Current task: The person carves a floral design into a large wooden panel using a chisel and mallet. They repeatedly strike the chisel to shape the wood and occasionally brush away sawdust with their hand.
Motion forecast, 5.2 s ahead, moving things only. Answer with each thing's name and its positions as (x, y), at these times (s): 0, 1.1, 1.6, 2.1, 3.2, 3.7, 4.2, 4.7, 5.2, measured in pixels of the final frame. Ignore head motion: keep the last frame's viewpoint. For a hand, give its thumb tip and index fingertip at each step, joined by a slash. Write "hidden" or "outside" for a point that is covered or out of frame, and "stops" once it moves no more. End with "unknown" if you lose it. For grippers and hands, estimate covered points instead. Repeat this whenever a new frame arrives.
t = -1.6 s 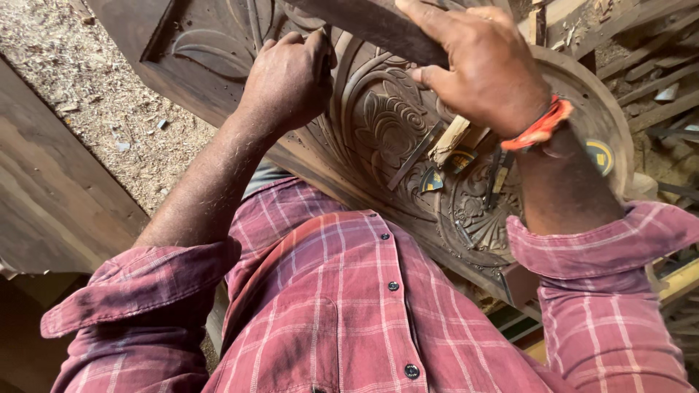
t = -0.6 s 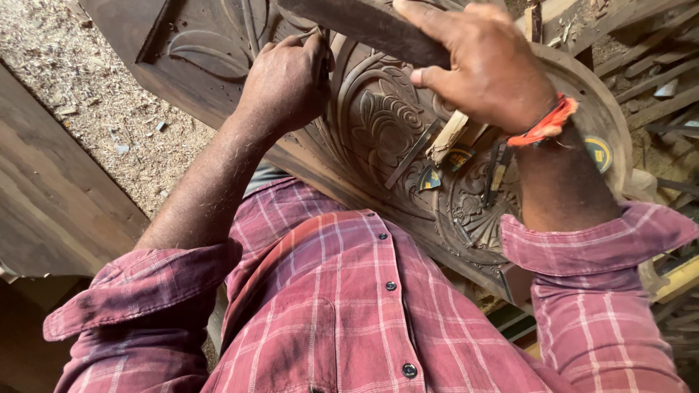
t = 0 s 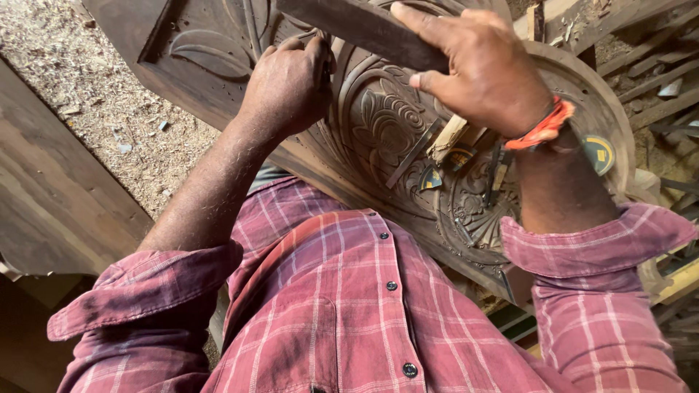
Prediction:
dark wooden stick mallet: (402, 46) (427, 23) (411, 34) (461, 58) (465, 185) (460, 175) (463, 172) (455, 191) (465, 226)
thin metal chisel: (325, 52) (321, 48) (320, 51) (310, 57) (256, 111) (254, 114) (276, 111) (364, 101) (436, 107)
left hand: (315, 75)/(319, 58) (312, 80)/(318, 65) (315, 79)/(319, 64) (313, 59)/(302, 36) (264, 118)/(260, 101) (269, 125)/(260, 104) (284, 128)/(281, 117) (367, 108)/(373, 97) (425, 112)/(430, 110)
right hand: (413, 79)/(400, 10) (413, 56)/outside (416, 74)/outside (447, 98)/(458, 28) (443, 211)/(454, 203) (442, 207)/(448, 198) (440, 204)/(442, 194) (433, 213)/(442, 194) (436, 241)/(444, 232)

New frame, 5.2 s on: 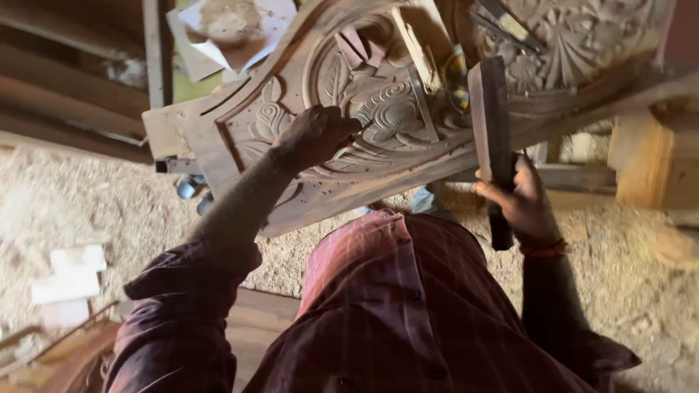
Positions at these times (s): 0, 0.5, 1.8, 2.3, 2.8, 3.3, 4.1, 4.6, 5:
dark wooden stick mallet: (494, 147) (491, 144) (472, 121) (449, 104) (427, 95) (407, 96) (377, 104) (535, 122) (541, 121)
thin metal chisel: (356, 130) hidden (396, 103) (379, 109) (369, 110) (354, 118) (335, 148) (250, 139) (328, 122)
left hand: (354, 141)/(356, 135) (405, 122)/(410, 122) (388, 119)/(390, 106) (373, 114)/(373, 113) (367, 117)/(364, 114) (359, 118)/(353, 120) (344, 143)/(335, 142) (258, 138)/(249, 131) (330, 127)/(327, 119)
right hand: (479, 189)/(486, 171) (471, 180)/(485, 166) (460, 160)/(484, 121) (451, 139)/(469, 93) (444, 126)/(445, 75) (432, 117)/(408, 73) (410, 122)/(396, 82) (510, 138)/(516, 134) (511, 144)/(517, 142)

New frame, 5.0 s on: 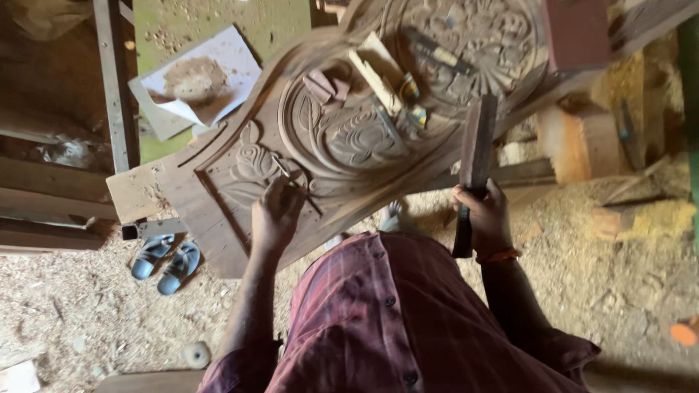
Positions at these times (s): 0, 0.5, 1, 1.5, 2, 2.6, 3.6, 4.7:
dark wooden stick mallet: (475, 169) (469, 138) (442, 126) (424, 144) (368, 181) (345, 175) (290, 170) (454, 112)
thin metal chisel: (295, 183) (252, 216) (292, 197) (309, 190) (315, 186) (301, 188) (272, 194) (286, 227)
left hand: (297, 188)/(294, 181) (252, 219)/(247, 207) (293, 200)/(290, 197) (309, 198)/(309, 191) (317, 195)/(314, 188) (308, 198)/(301, 194) (284, 202)/(280, 205) (303, 227)/(295, 223)
right hand: (456, 189)/(460, 187) (450, 161)/(456, 153) (432, 155)/(437, 147) (418, 175)/(423, 169) (381, 198)/(385, 173) (364, 191)/(347, 158) (322, 186)/(285, 153) (444, 140)/(453, 131)

